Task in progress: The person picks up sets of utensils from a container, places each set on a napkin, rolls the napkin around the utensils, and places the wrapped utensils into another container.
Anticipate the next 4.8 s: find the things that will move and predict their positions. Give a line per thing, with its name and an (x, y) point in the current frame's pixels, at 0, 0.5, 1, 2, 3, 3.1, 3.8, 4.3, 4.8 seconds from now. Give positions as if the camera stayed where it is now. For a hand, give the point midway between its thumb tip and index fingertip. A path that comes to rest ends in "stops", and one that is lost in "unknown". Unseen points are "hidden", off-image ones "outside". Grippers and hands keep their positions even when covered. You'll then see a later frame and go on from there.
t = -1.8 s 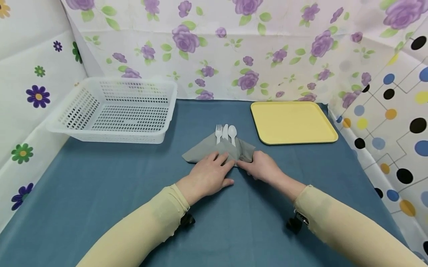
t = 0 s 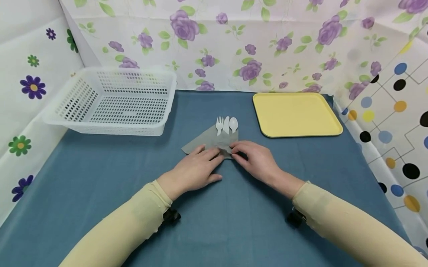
right hand: (229, 155) (226, 157) (230, 158) (230, 149) (235, 165) (236, 166) (229, 156) (230, 148) (228, 159)

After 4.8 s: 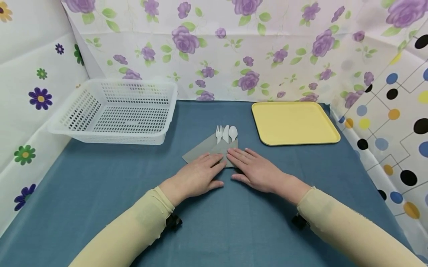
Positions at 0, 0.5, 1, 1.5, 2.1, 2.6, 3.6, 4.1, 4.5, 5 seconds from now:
left hand: (222, 172) (220, 172) (218, 170) (216, 172) (213, 171) (201, 161) (193, 155) (194, 158) (195, 157) (198, 154)
right hand: (227, 166) (226, 169) (225, 169) (222, 171) stops

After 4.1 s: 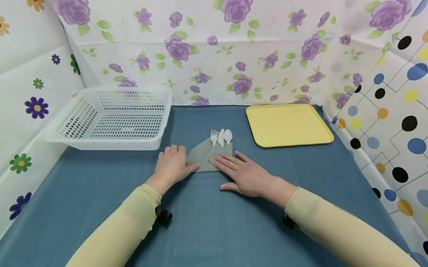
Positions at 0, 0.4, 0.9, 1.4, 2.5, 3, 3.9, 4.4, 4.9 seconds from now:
gray napkin: (209, 155) (210, 155) (210, 154) (211, 155) (213, 153) (215, 152) (219, 152) stops
left hand: (189, 162) (191, 161) (194, 157) (194, 157) (199, 161) (202, 158) (208, 156) stops

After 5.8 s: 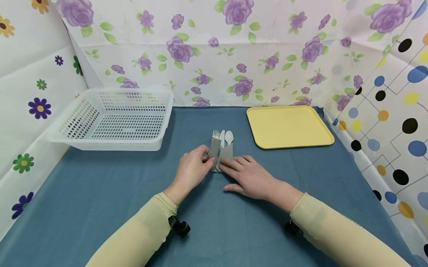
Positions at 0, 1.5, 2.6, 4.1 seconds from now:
left hand: (210, 156) (221, 170) (220, 177) (221, 173)
right hand: (219, 176) (227, 179) (227, 168) (227, 168)

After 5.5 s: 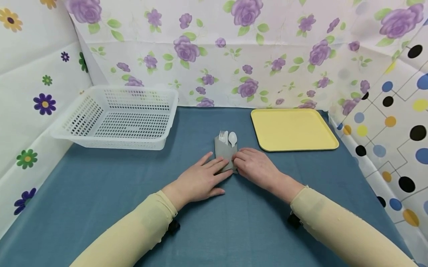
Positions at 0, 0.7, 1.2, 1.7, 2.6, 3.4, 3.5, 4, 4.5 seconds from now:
right hand: (233, 165) (234, 166) (242, 166) (236, 173) (233, 175) (233, 175) (233, 175) (233, 174) (229, 171)

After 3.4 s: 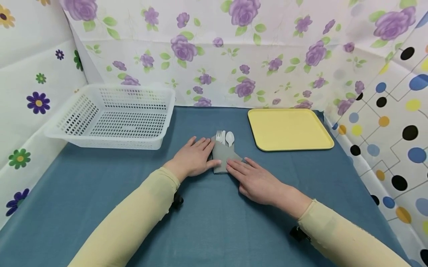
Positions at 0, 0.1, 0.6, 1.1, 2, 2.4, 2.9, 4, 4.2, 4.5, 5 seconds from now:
gray napkin: (225, 156) (225, 156) (223, 156) (223, 155) (224, 156) (223, 155) (224, 155) (227, 151) (228, 149) (229, 146) (223, 140)
white plastic utensil set: (225, 137) (225, 137) (225, 137) (225, 137) (225, 137) (225, 137) (225, 137) (230, 134) (234, 133) (237, 128) (223, 116)
left hand: (215, 151) (214, 151) (209, 162) (213, 164) (212, 165) (213, 164) (215, 162) (219, 158) (221, 157) (222, 155) (222, 144)
right hand: (230, 174) (230, 174) (230, 174) (226, 170) (228, 166) (229, 167) (229, 168) (230, 166) (230, 166) (231, 163) (231, 153)

